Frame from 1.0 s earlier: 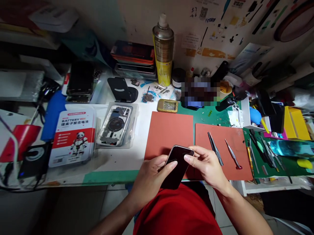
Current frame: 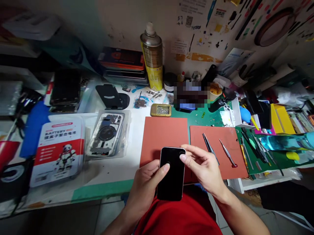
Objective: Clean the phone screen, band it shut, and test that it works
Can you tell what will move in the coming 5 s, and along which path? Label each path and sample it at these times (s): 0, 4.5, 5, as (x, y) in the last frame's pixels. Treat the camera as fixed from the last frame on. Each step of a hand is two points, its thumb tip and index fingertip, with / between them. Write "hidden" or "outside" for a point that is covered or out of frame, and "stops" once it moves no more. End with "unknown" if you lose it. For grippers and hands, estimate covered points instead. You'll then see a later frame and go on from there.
smartphone with black screen and silver frame: (171, 174) hidden (160, 153)
small white cleaning cloth: hidden outside (227, 140)
right hand: (181, 156)/(178, 151) outside (235, 134)/(229, 134)

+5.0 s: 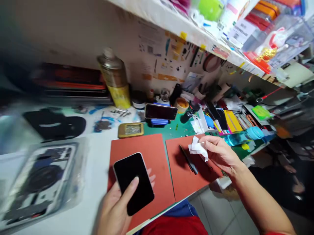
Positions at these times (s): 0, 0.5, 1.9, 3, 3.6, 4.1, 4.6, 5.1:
smartphone with black screen and silver frame: (134, 183) (134, 184) (126, 187) (150, 204) (152, 207) (135, 191) (122, 183) (124, 181)
small white cleaning cloth: (198, 149) (163, 95) (152, 201) (146, 178) (151, 180) (163, 170) (154, 184) (149, 181)
left hand: (142, 176)/(137, 166) (140, 175)/(140, 167) (132, 180)/(132, 173) (154, 198)/(152, 185) (156, 203)/(157, 183) (108, 198)/(115, 182) (132, 181)/(123, 176) (130, 180)/(125, 174)
right hand: (203, 142)/(199, 142) (171, 99)/(164, 95) (154, 198)/(149, 202) (152, 174)/(152, 178) (152, 177)/(152, 181) (164, 169)/(166, 166) (154, 183)/(156, 179) (152, 183)/(154, 180)

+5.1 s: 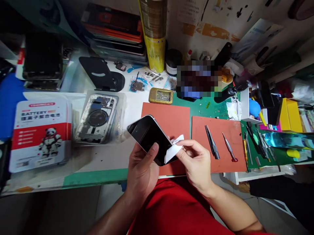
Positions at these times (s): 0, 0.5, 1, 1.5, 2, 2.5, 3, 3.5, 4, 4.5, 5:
smartphone with black screen and silver frame: (152, 140) (151, 138) (150, 139) (156, 142) (154, 142) (162, 148) (170, 153) (173, 159) (172, 161) (169, 160) (173, 161)
small white cleaning cloth: (174, 149) (179, 157) (177, 155) (179, 157) (180, 166) (174, 145) (177, 136) (175, 145) (171, 146) (184, 144) (182, 140)
left hand: (158, 142)/(153, 135) (155, 139)/(152, 134) (158, 140)/(152, 134) (161, 144)/(157, 138) (157, 142)/(153, 136) (167, 152)/(162, 137) (174, 154)/(168, 138) (175, 161)/(177, 148) (174, 161)/(177, 152) (172, 160)/(174, 148) (176, 159)/(177, 145)
right hand: (176, 151)/(178, 150) (181, 155)/(179, 153) (180, 155)/(177, 153) (181, 158)/(176, 154) (181, 167)/(180, 164) (176, 149)/(177, 149) (178, 135)/(179, 133) (174, 141)/(172, 144) (178, 143)/(175, 147) (185, 145)/(183, 146) (184, 138)/(183, 138)

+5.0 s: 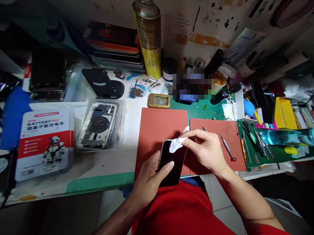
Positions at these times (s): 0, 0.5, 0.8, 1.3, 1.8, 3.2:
smartphone with black screen and silver frame: (171, 163) (169, 151) (164, 144) (157, 136) (160, 139) (161, 136)
small white cleaning cloth: (179, 141) (180, 144) (178, 156) (184, 161) (180, 156) (174, 153)
left hand: (174, 161)/(175, 147) (172, 147)/(171, 138) (166, 141)/(164, 134) (157, 133)/(155, 131) (162, 136)/(160, 134) (166, 133)/(161, 122)
right hand: (180, 139)/(180, 139) (179, 148)/(183, 147) (178, 157)/(182, 155) (182, 164)/(181, 162) (182, 159)/(180, 159) (175, 150)/(178, 151)

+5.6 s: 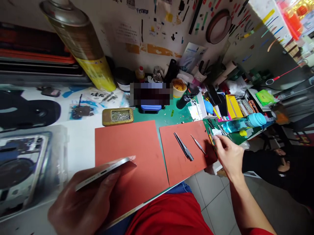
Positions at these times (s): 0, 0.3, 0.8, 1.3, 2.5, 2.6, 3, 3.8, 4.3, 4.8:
smartphone with black screen and silver frame: hidden (106, 178) (105, 179) (103, 179) (118, 174) (120, 174) (121, 174) (121, 174) (117, 174) (125, 193)
right hand: (216, 139)/(214, 138) (184, 147)/(186, 146) (171, 124)/(168, 125) (171, 119)/(167, 122) (127, 163)/(114, 162) (128, 162)/(114, 166) (130, 168)/(115, 171) (136, 174)/(97, 189) (141, 185)/(96, 200) (144, 139)/(138, 139)

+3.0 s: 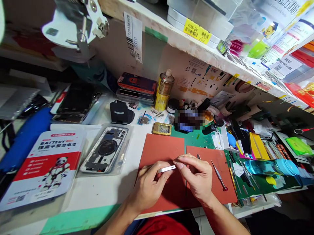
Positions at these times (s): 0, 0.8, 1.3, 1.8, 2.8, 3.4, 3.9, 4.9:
smartphone with black screen and silver frame: (166, 169) (166, 169) (164, 168) (168, 184) (153, 172) (155, 170) (163, 170) (165, 173)
left hand: (169, 169)/(171, 170) (166, 169)/(170, 169) (166, 168)/(169, 170) (165, 180)/(173, 181) (156, 173)/(159, 170) (157, 172)/(160, 168) (164, 170)/(168, 171) (163, 172)/(169, 175)
right hand: (178, 165)/(175, 162) (180, 171)/(173, 166) (182, 181)/(166, 175) (178, 150)/(174, 149) (179, 147)/(175, 149) (179, 147)/(178, 151) (177, 161)/(173, 154) (182, 175)/(164, 171)

